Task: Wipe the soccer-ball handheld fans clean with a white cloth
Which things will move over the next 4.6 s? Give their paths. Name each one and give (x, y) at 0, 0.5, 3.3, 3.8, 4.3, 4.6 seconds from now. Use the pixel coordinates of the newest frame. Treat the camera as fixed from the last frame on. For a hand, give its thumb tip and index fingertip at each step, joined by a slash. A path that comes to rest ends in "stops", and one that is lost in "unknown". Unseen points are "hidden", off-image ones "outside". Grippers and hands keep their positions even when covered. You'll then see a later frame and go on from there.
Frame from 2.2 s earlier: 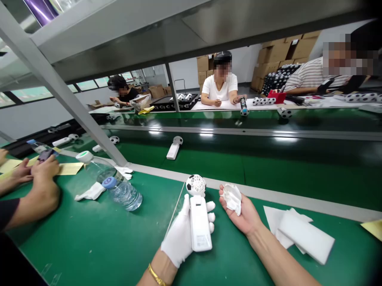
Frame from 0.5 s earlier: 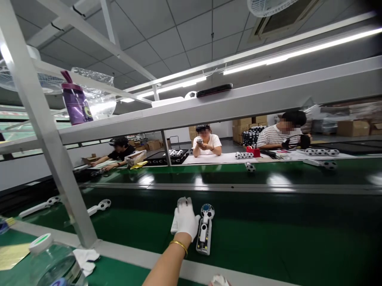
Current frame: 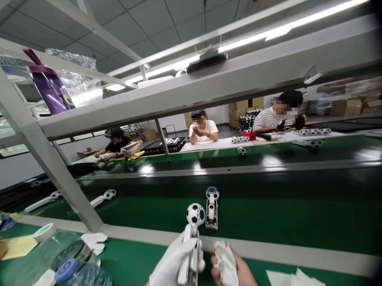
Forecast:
white wiping cloth: hidden (237, 258) hidden hidden outside outside
clear bottle with white and green cap: (64, 251) (64, 251) (64, 251) outside outside outside
soccer-ball handheld fan: (192, 241) hidden outside stops

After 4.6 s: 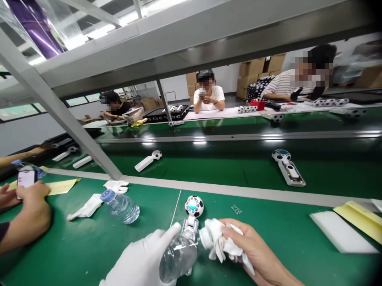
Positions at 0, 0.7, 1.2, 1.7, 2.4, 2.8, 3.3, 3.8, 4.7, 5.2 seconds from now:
white wiping cloth: (226, 242) (228, 246) (226, 246) (229, 243) (229, 243) (229, 243) (229, 243) (229, 240) (222, 239) (211, 202)
clear bottle with white and green cap: (179, 256) (184, 248) (185, 240) (187, 234) (186, 235) (186, 235) (185, 234) (184, 235) (177, 237) (64, 225)
left hand: (166, 267)/(179, 229) (181, 248)/(176, 232) (181, 245)/(177, 223) (183, 241)/(180, 218) (183, 242)/(178, 218) (185, 241)/(179, 216) (181, 241)/(177, 218) (181, 245)/(177, 218) (161, 245)/(175, 216) (95, 213)/(69, 211)
right hand: (222, 227)/(213, 225) (221, 225)/(212, 230) (221, 224)/(210, 224) (224, 222)/(216, 223) (225, 224)/(218, 224) (225, 224)/(218, 223) (225, 223)/(219, 223) (225, 220)/(217, 221) (219, 217)/(209, 220) (207, 190)/(204, 193)

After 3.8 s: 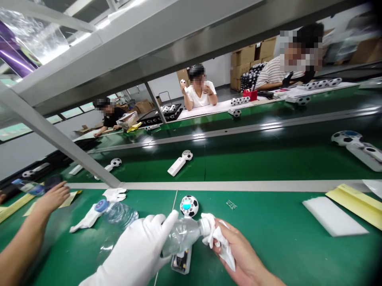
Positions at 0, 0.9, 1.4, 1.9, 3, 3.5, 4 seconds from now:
white wiping cloth: (219, 238) (212, 237) (202, 201) (194, 201) (192, 194) (237, 208) (238, 211)
clear bottle with white and green cap: (178, 237) (175, 238) (70, 238) (76, 233) stops
soccer-ball handheld fan: (186, 224) (186, 224) (186, 224) (186, 224) (189, 219) (195, 214) hidden
left hand: (172, 248)/(168, 222) (155, 249)/(167, 220) (89, 225)/(64, 227) unknown
right hand: (214, 219)/(208, 220) (207, 216)/(200, 220) (197, 191)/(196, 193) (191, 198)/(191, 198) (193, 196)/(193, 198) (235, 198)/(232, 201) (235, 202)/(235, 210)

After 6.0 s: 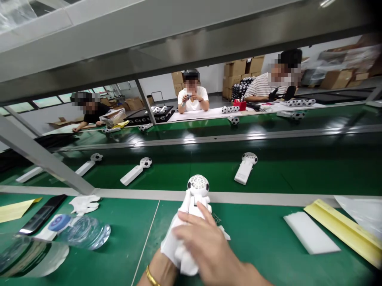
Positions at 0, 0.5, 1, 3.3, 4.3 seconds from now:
white wiping cloth: (194, 254) (217, 213) (222, 212) (188, 204) (214, 198)
soccer-ball handheld fan: hidden (195, 221) (196, 214) (218, 169) (218, 169)
soccer-ball handheld fan: (245, 168) (245, 168) (245, 168) (167, 251) (183, 214)
right hand: (197, 231)/(183, 223) (220, 189)/(215, 184) (224, 186)/(216, 184) (185, 187)/(177, 183) (212, 179)/(212, 176)

